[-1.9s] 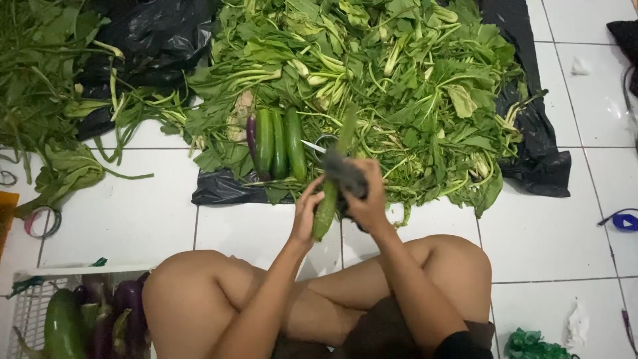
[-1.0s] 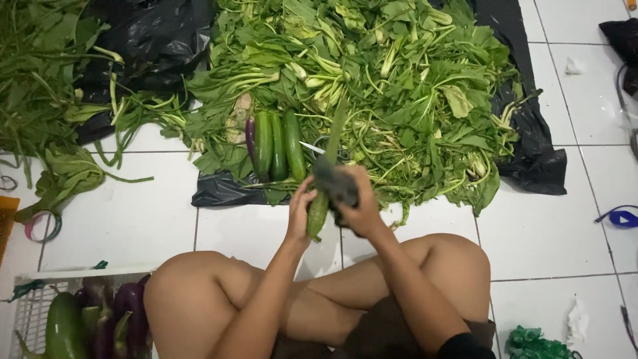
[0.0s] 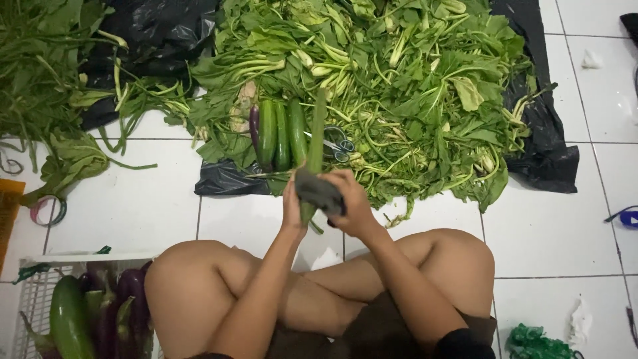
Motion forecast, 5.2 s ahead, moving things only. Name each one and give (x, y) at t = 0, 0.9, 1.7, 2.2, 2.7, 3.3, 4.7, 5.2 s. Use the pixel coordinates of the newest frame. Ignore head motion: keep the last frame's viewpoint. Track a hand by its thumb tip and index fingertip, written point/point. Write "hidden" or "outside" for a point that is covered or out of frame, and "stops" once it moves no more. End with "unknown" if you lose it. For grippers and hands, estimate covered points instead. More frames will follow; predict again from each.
long green ridged gourd: (315, 160) (327, 164) (314, 163) (329, 163) (334, 163) (328, 163) (329, 164) (319, 163)
dark gray cloth: (320, 192) (337, 173) (318, 202) (337, 178) (340, 179) (332, 185) (339, 174) (324, 192)
left hand: (297, 179)/(303, 166) (312, 188)/(315, 173) (297, 181)/(303, 169) (312, 189)/(314, 175) (317, 188)/(321, 177) (311, 188)/(316, 173) (313, 189)/(315, 175) (300, 182)/(303, 172)
right hand: (322, 204)/(320, 176) (329, 183)/(338, 162) (317, 218)/(318, 188) (331, 187)/(337, 165) (333, 194)/(341, 165) (328, 197)/(334, 170) (336, 185)/(341, 161) (319, 209)/(325, 178)

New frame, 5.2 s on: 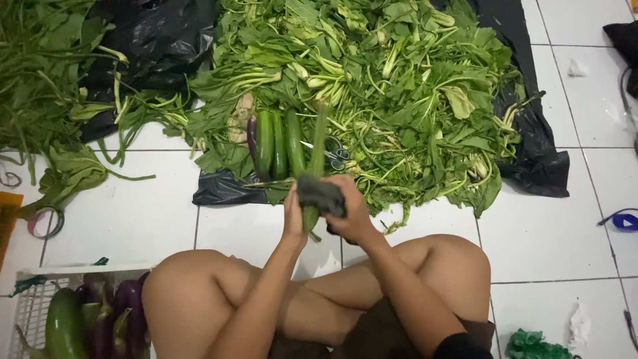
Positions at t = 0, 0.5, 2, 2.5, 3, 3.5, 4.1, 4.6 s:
long green ridged gourd: (316, 168) (309, 170) (313, 166) (310, 169) (333, 174) (321, 170) (304, 168) (319, 169)
dark gray cloth: (321, 195) (311, 212) (318, 202) (316, 206) (342, 175) (329, 189) (311, 214) (324, 195)
left hand: (297, 187)/(300, 177) (297, 185)/(297, 173) (297, 182)/(306, 175) (296, 186)/(305, 180) (318, 196)/(321, 180) (308, 193)/(310, 177) (295, 184)/(294, 168) (305, 192)/(309, 179)
right hand: (317, 213)/(322, 182) (311, 218)/(308, 195) (315, 220)/(317, 188) (312, 222)/(314, 192) (337, 185)/(345, 164) (323, 201)/(331, 173) (309, 233)/(309, 199) (320, 211)/(324, 181)

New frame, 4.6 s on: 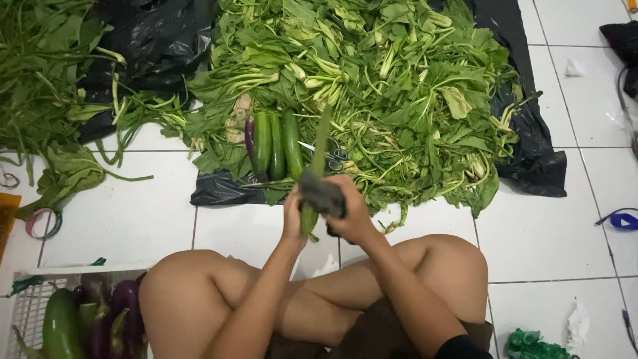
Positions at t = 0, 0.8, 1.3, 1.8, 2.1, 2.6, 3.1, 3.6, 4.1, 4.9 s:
long green ridged gourd: (317, 170) (306, 168) (329, 173) (317, 168) (324, 170) (325, 172) (303, 171) (305, 171) (328, 175) (320, 171)
dark gray cloth: (322, 195) (311, 212) (339, 179) (320, 197) (330, 184) (333, 183) (310, 204) (312, 204) (339, 176) (327, 186)
left hand: (304, 193)/(308, 179) (295, 188)/(295, 171) (313, 196)/(315, 181) (299, 187)/(304, 175) (308, 195)/(306, 181) (310, 194)/(312, 181) (286, 185)/(298, 182) (290, 189)/(296, 180) (313, 198)/(316, 182) (303, 194)/(308, 181)
right hand: (318, 212)/(322, 182) (306, 231)/(308, 199) (334, 188)/(340, 167) (319, 212)/(322, 181) (325, 199)/(332, 172) (326, 192)/(333, 168) (311, 219)/(309, 190) (311, 225)/(311, 190) (333, 182)/(340, 162) (320, 197)/(327, 172)

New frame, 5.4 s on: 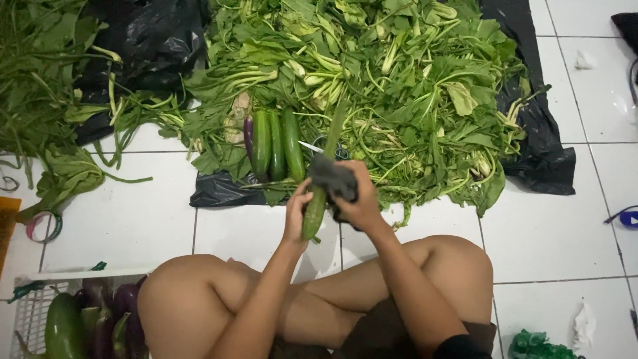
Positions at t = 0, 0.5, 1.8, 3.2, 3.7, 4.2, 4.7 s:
long green ridged gourd: (325, 170) (313, 169) (314, 166) (315, 168) (336, 176) (319, 170) (320, 168)
dark gray cloth: (335, 181) (317, 206) (321, 196) (319, 200) (348, 169) (322, 198) (323, 198)
left hand: (310, 194)/(312, 180) (294, 188)/(301, 178) (300, 185)/(306, 173) (295, 185)/(304, 174) (323, 198)/(328, 180) (299, 188)/(307, 177) (300, 188)/(307, 177)
right hand: (327, 194)/(336, 166) (315, 223)/(317, 190) (316, 211)/(321, 182) (317, 219)/(320, 186) (344, 177)/(352, 159) (317, 214)/(322, 184) (318, 215)/(325, 184)

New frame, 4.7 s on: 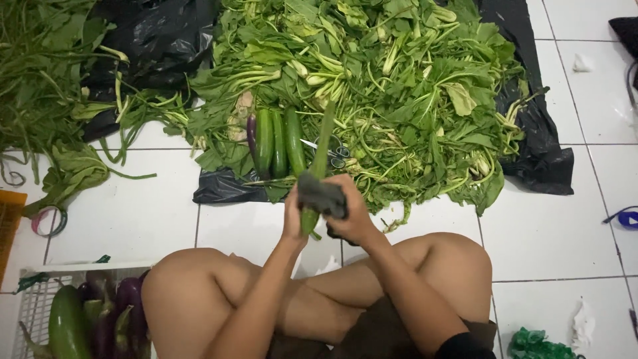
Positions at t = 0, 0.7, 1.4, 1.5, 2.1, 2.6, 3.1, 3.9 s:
dark gray cloth: (322, 196) (332, 185) (326, 196) (311, 216) (320, 201) (335, 180) (318, 206) (334, 181)
left hand: (299, 187)/(306, 176) (312, 191)/(315, 180) (303, 193)/(313, 185) (297, 180)/(303, 171) (299, 186)/(307, 177) (316, 186)/(315, 176) (301, 183)/(308, 172) (314, 194)/(315, 182)
right hand: (317, 213)/(323, 182) (326, 198)/(334, 173) (322, 211)/(326, 182) (308, 232)/(310, 201) (314, 217)/(320, 188) (332, 190)/(337, 168) (314, 223)/(315, 190) (330, 192)/(337, 167)

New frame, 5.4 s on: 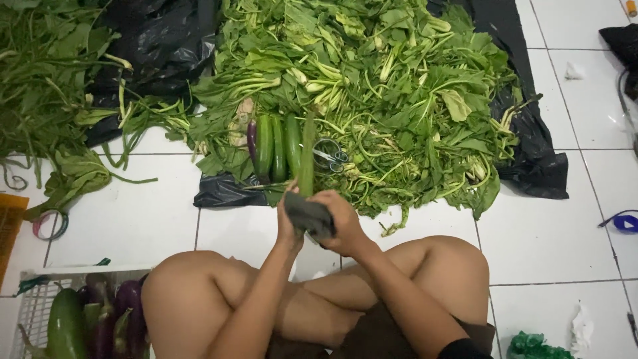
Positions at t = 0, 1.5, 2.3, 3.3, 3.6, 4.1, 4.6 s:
long green ridged gourd: (307, 174) (305, 176) (323, 173) (319, 169) (324, 172) (328, 174) (319, 169)
dark gray cloth: (309, 214) (305, 220) (329, 183) (322, 195) (331, 188) (338, 172) (324, 193)
left hand: (294, 190)/(296, 179) (292, 194)/(295, 180) (308, 195)/(311, 182) (302, 188)/(308, 179) (311, 189)/(313, 177) (316, 190)/(319, 177) (302, 191)/(309, 180)
right hand: (306, 231)/(308, 200) (304, 240)/(303, 206) (325, 193)/(331, 170) (316, 211)/(322, 180) (321, 196)/(332, 172) (335, 179)/(339, 160) (318, 204)/(324, 179)

